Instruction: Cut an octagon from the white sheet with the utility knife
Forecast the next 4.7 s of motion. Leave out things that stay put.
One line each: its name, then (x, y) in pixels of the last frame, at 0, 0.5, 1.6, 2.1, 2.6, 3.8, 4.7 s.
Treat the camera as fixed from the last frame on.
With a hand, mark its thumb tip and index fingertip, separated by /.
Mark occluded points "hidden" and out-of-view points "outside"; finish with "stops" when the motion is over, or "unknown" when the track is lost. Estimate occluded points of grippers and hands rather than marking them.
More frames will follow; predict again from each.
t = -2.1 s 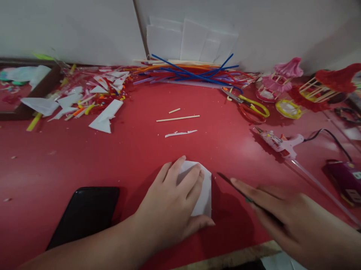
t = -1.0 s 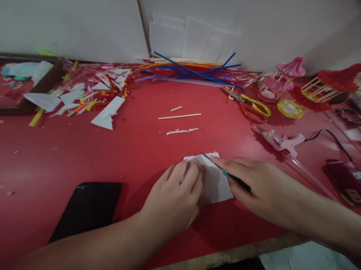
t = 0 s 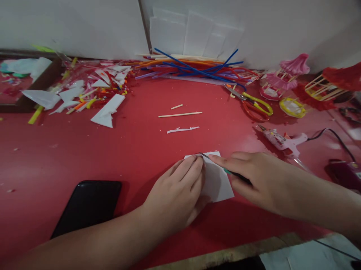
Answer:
green and black utility knife: (239, 177) (238, 177) (238, 179) (239, 181) hidden (268, 214) (246, 192)
left hand: (207, 193)/(204, 166) (208, 194)/(205, 168) (208, 193)/(205, 164) (209, 193)/(205, 166) (210, 192)/(206, 165) (208, 195)/(205, 168) (211, 201)/(202, 162)
right hand: (230, 176)/(208, 161) (230, 178)/(208, 170) (230, 179)/(211, 172) (234, 181)/(212, 169) unknown

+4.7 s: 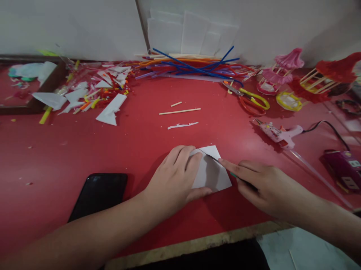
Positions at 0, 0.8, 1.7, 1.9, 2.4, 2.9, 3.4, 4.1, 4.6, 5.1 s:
white sheet (octagon workpiece): (206, 170) (204, 175) (207, 176) (207, 177) (208, 176) (208, 176) (209, 176) (207, 174) (207, 175) (205, 181)
green and black utility knife: (243, 181) (239, 182) (239, 184) (238, 184) (237, 183) (237, 182) (236, 184) (254, 200) (277, 223) (245, 193)
white elongated offcut: hidden hidden hidden hidden hidden hidden hidden hidden (231, 172) (230, 153)
left hand: (210, 191)/(201, 155) (204, 189)/(198, 159) (203, 189)/(205, 163) (204, 190)/(205, 163) (208, 190)/(206, 164) (204, 188)/(206, 164) (207, 186)/(206, 163) (207, 190)/(207, 165) (208, 191)/(205, 165) (206, 196)/(204, 169)
right hand: (240, 180)/(219, 162) (236, 182)/(213, 158) (235, 181)/(213, 162) (233, 180)/(212, 161) (233, 181)/(211, 159) (232, 178)/(211, 162) (232, 180)/(209, 160) (251, 203)/(222, 182) (278, 222)/(250, 192) (241, 191)/(220, 166)

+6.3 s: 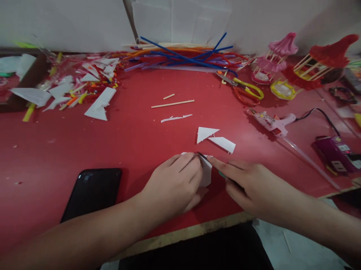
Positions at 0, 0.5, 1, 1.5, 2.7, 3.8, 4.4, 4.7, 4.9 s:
white sheet (octagon workpiece): (203, 174) (204, 174) (204, 174) (204, 174) (204, 175) (187, 177) stops
green and black utility knife: (232, 182) (230, 186) (233, 183) (233, 186) (244, 198) (244, 115) (248, 115) stops
white triangular offcut: (205, 133) (205, 133) (205, 133) (205, 133) (205, 133) hidden (184, 120) hidden hidden
left hand: (203, 184)/(202, 167) (204, 184)/(203, 167) (205, 184)/(203, 167) (205, 181)/(204, 167) (204, 184)/(202, 168) (229, 161)/(237, 154) (218, 153)/(218, 143) (201, 132)/(205, 129) (179, 118)/(183, 117)
right hand: (229, 181)/(206, 161) (230, 186)/(208, 162) (230, 183)/(208, 171) (232, 183)/(205, 162) (241, 193)/(216, 171) (244, 105)/(244, 84) (247, 107)/(248, 85) stops

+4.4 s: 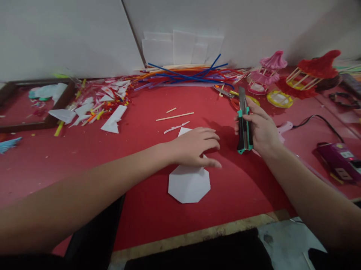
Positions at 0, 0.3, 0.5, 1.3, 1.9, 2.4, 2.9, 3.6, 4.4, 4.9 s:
white sheet (octagon workpiece): (189, 184) (189, 184) (189, 184) (189, 184) (189, 184) (193, 184) (189, 160) (190, 166) (193, 163) (193, 160)
green and black utility knife: (244, 124) (244, 126) (244, 126) (241, 128) (241, 129) (239, 130) (237, 130) (232, 145) (235, 149) (233, 149)
white triangular offcut: (184, 131) hidden hidden hidden hidden (107, 118) stops
thin ragged white strip: (176, 127) hidden hidden hidden (140, 101) stops
long wooden stick: (175, 116) (175, 116) (181, 115) (162, 102) (143, 108) (140, 107) stops
short wooden stick: (171, 110) (171, 110) (171, 110) (164, 99) (155, 89) stops
large notched white scrap: (114, 119) (114, 119) (114, 119) (110, 119) (101, 117) (93, 116) stops
left hand: (217, 161)/(217, 151) (201, 141)/(205, 138) (181, 129)/(185, 128) (164, 118)/(161, 103) (139, 107)/(139, 98) (197, 215)/(201, 161) (193, 182)/(194, 152) (195, 186)/(196, 162) (190, 178)/(187, 155) (190, 178)/(187, 145)
right hand: (243, 117)/(243, 97) (243, 118)/(244, 97) (243, 118)/(244, 98) (239, 119)/(239, 101) (238, 119)/(237, 102) (236, 122)/(233, 105) (234, 121)/(231, 105) (221, 134)/(217, 118) (223, 139)/(219, 124) (222, 137)/(218, 126)

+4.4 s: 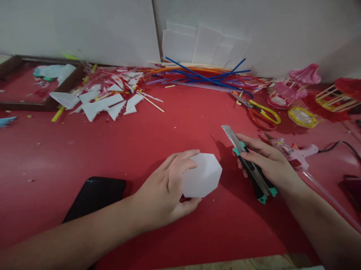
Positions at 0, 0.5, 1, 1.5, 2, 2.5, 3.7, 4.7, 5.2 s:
white sheet (octagon workpiece): (201, 175) (201, 172) (195, 179) (202, 185) (205, 186) (205, 185) (205, 185) (202, 181) (196, 186)
green and black utility knife: (251, 167) (250, 167) (249, 173) (232, 185) (232, 187) (231, 188) (229, 194) (245, 212) (258, 202)
short white sliver: hidden hidden hidden hidden hidden hidden hidden (215, 169) (214, 156)
left hand: (197, 194)/(199, 168) (197, 195)/(201, 156) (197, 206)/(200, 174) (202, 205)/(208, 178) (205, 204)/(208, 179) (201, 204)/(207, 180) (202, 200)/(208, 179) (206, 202)/(210, 178) (202, 209)/(199, 167)
right hand: (239, 153)/(234, 135) (238, 151)/(233, 137) (234, 157)/(229, 136) (228, 184)/(206, 166) (228, 184)/(207, 165) (226, 184)/(205, 167) (229, 192)/(207, 171) (250, 215)/(220, 191) (250, 196)/(234, 171)

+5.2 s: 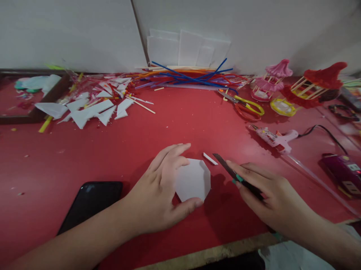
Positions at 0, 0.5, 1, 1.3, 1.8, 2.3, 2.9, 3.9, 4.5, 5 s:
white sheet (octagon workpiece): (192, 181) (187, 171) (187, 169) (186, 171) (188, 170) (191, 168) (191, 175) (198, 176) stops
green and black utility knife: (248, 186) (234, 160) (241, 171) (239, 173) (241, 173) (242, 168) (242, 171) (228, 182) (226, 181) (225, 181)
left hand: (198, 199)/(192, 160) (195, 200)/(188, 156) (194, 194)/(187, 157) (196, 209)/(182, 152) (195, 203)/(187, 151) (199, 216)/(187, 155) (198, 198)/(189, 169) (196, 191)/(203, 167) stops
right hand: (242, 182)/(225, 162) (222, 156)/(209, 140) (223, 156)/(217, 137) (222, 158)/(214, 140) (222, 156)/(216, 139) (224, 151)/(220, 135) (227, 158)/(218, 137) (224, 180)/(203, 161) (222, 180)/(201, 162) (220, 178)/(199, 161)

